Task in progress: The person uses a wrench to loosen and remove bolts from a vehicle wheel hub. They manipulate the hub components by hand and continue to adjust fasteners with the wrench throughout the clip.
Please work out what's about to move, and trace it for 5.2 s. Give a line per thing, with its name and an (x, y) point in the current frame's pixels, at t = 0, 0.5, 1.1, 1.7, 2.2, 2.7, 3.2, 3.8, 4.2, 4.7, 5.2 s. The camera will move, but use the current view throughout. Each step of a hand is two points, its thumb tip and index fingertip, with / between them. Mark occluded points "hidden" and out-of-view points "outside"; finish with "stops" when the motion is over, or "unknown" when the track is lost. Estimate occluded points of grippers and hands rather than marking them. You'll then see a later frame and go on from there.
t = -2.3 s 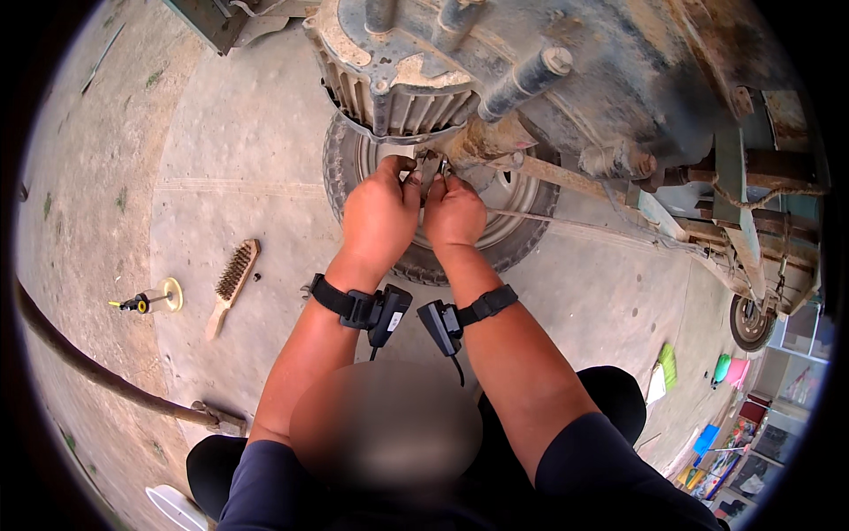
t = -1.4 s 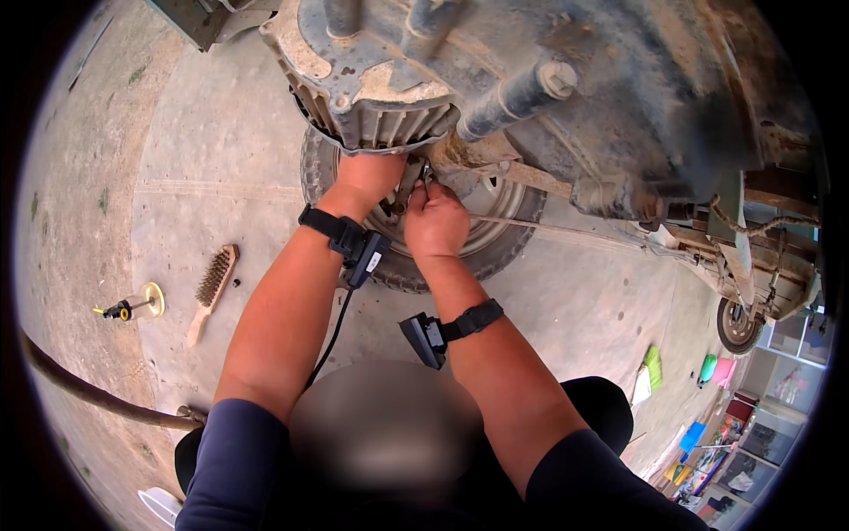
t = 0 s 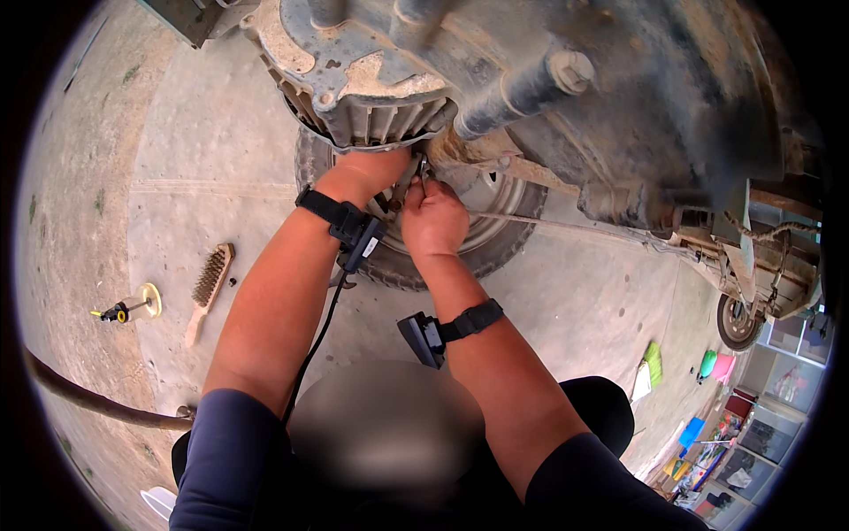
silver combination wrench: hidden (335, 151) (353, 230) (349, 188) (377, 168) (388, 160) (389, 161) (389, 162) (383, 170) (399, 155) (381, 155)
left hand: (411, 128)/(406, 124) (353, 161)/(351, 166) (349, 250)/(358, 200) (347, 204)/(340, 186) (370, 177)/(368, 162) (381, 169)/(381, 154) (378, 171)/(384, 152) (379, 172)/(385, 151) (377, 187)/(379, 167) (400, 137)/(399, 134) (387, 118)/(387, 104)

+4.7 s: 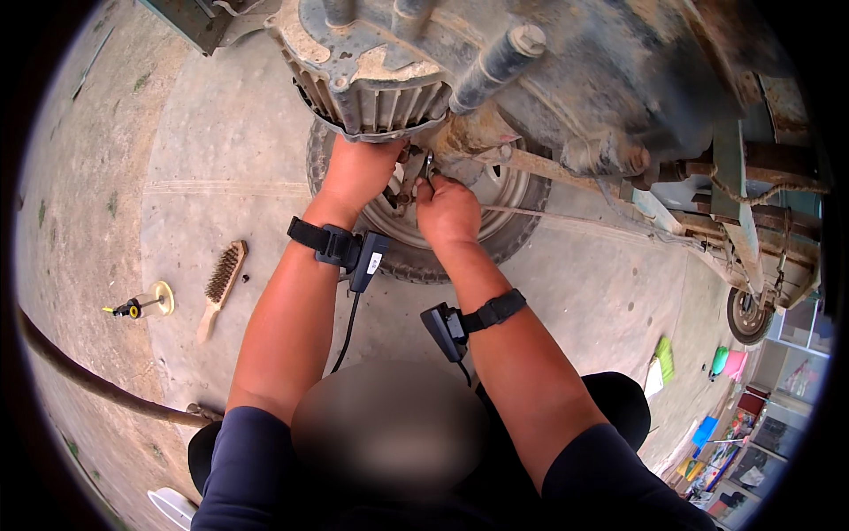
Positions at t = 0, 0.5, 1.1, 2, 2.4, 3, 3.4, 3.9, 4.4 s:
silver combination wrench: (402, 151) (385, 153) (366, 155) (374, 180) (375, 171) (371, 162) (368, 156) (377, 181) hidden
left hand: (402, 134)/(402, 132) (390, 119)/(389, 105) (383, 156)/(378, 159) (385, 171)/(385, 157) (388, 158)/(387, 148) (380, 121)/(379, 106) (382, 151)/(378, 155) (387, 171)/(385, 158) (397, 114)/(397, 98)

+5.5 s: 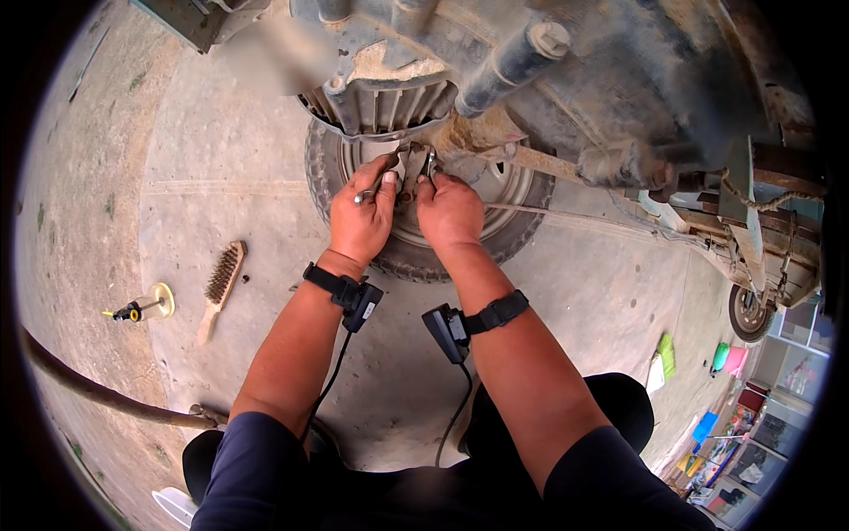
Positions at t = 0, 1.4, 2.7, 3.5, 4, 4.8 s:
silver combination wrench: (379, 178) hidden (358, 190) (379, 162) (389, 162) (391, 163)
left hand: (388, 172)/(387, 158) (414, 101)/(408, 89) (358, 199)/(363, 181) (376, 179)/(369, 163) (389, 174)/(384, 158) (388, 178)/(395, 163)

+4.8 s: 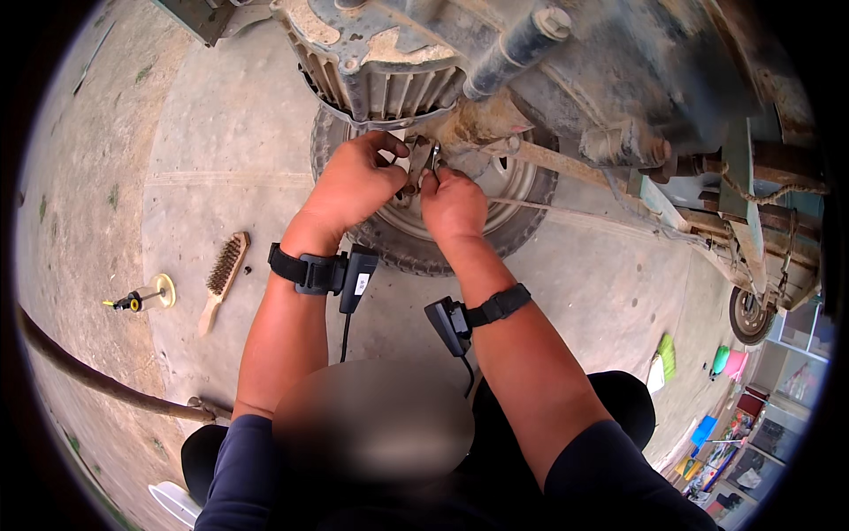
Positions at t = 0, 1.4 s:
left hand: (394, 170)/(400, 156) (386, 117)/(383, 114)

